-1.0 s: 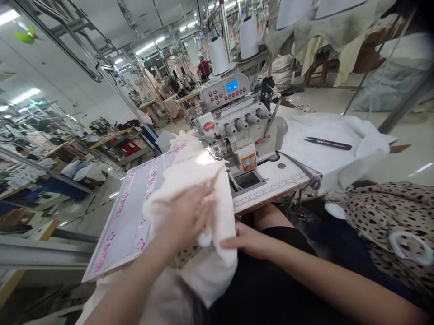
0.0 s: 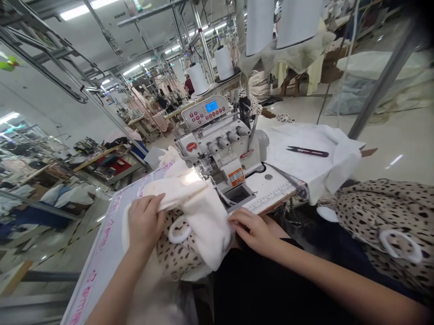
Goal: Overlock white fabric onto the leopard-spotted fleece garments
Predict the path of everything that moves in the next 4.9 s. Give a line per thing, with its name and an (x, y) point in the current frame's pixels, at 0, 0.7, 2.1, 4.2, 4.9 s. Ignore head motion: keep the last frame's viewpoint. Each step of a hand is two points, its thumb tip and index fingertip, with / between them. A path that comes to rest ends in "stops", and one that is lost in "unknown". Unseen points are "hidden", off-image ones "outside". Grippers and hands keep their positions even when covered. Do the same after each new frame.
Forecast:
white and leopard-spotted fleece garment: (186, 217) (190, 201) (195, 205) (188, 213) (188, 213)
left hand: (158, 205)/(163, 195) (207, 203)/(207, 183) (210, 195)/(212, 188) (203, 266)/(211, 259) (215, 249)/(228, 236)
right hand: (236, 224)/(228, 223) (218, 209)/(211, 213) (214, 201)/(223, 205) (218, 240)/(208, 242) (219, 226)/(218, 231)

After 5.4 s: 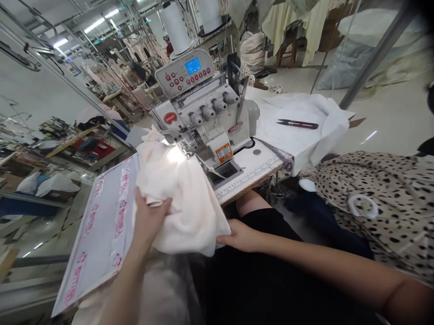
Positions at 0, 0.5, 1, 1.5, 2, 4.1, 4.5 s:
white and leopard-spotted fleece garment: (178, 199) (166, 211) (175, 215) (169, 208) (161, 220) (171, 246) (182, 243)
left hand: (168, 203)/(149, 191) (139, 190)/(114, 176) (176, 237)/(155, 219) (164, 242)/(164, 233) (172, 264)/(175, 252) unknown
right hand: (215, 242)/(216, 243) (215, 265)/(205, 257) (231, 264)/(224, 252) (219, 241)/(215, 227) (174, 274)/(178, 266) outside outside

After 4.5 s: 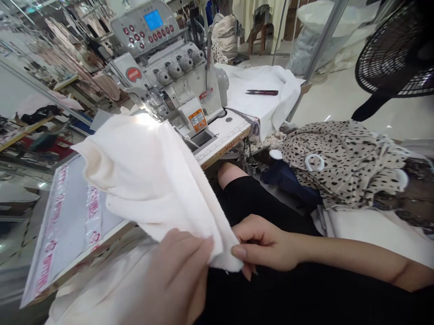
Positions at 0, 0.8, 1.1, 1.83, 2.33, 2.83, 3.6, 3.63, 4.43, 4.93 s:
white and leopard-spotted fleece garment: (153, 181) (149, 178) (148, 177) (149, 175) (161, 176) (154, 162) (154, 160) (154, 161) (135, 135) (119, 130)
left hand: (199, 256)/(209, 244) (208, 253)/(221, 244) (212, 249)/(220, 239) (208, 249)/(220, 256) (145, 171)/(139, 169) (119, 158)/(113, 161) (112, 154)/(114, 171) (112, 155)/(114, 171) (103, 110)/(88, 111) (170, 145)/(174, 138)
right hand: (234, 255)/(246, 269) (224, 232)/(235, 251) (222, 227)/(233, 245) (228, 233)/(217, 240) (219, 223)/(234, 229) (213, 178)/(222, 199) (212, 173)/(214, 186) (213, 174)/(215, 186) (183, 139)/(182, 143) (182, 133)/(174, 133)

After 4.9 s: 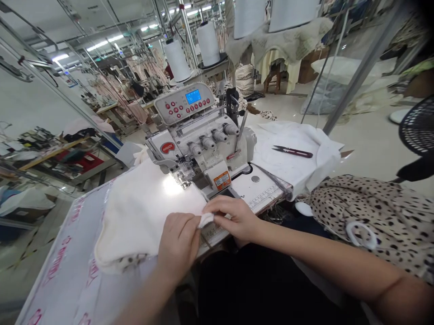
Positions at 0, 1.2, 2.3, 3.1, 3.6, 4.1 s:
white and leopard-spotted fleece garment: (146, 212) (134, 206) (123, 219) (142, 292) outside outside
left hand: (196, 225)/(202, 220) (166, 208)/(183, 191) (90, 251)/(110, 230) (128, 265)/(121, 248) unknown
right hand: (213, 216)/(204, 216) (199, 199)/(197, 203) (222, 209)/(221, 212) (166, 309)/(142, 289) outside outside

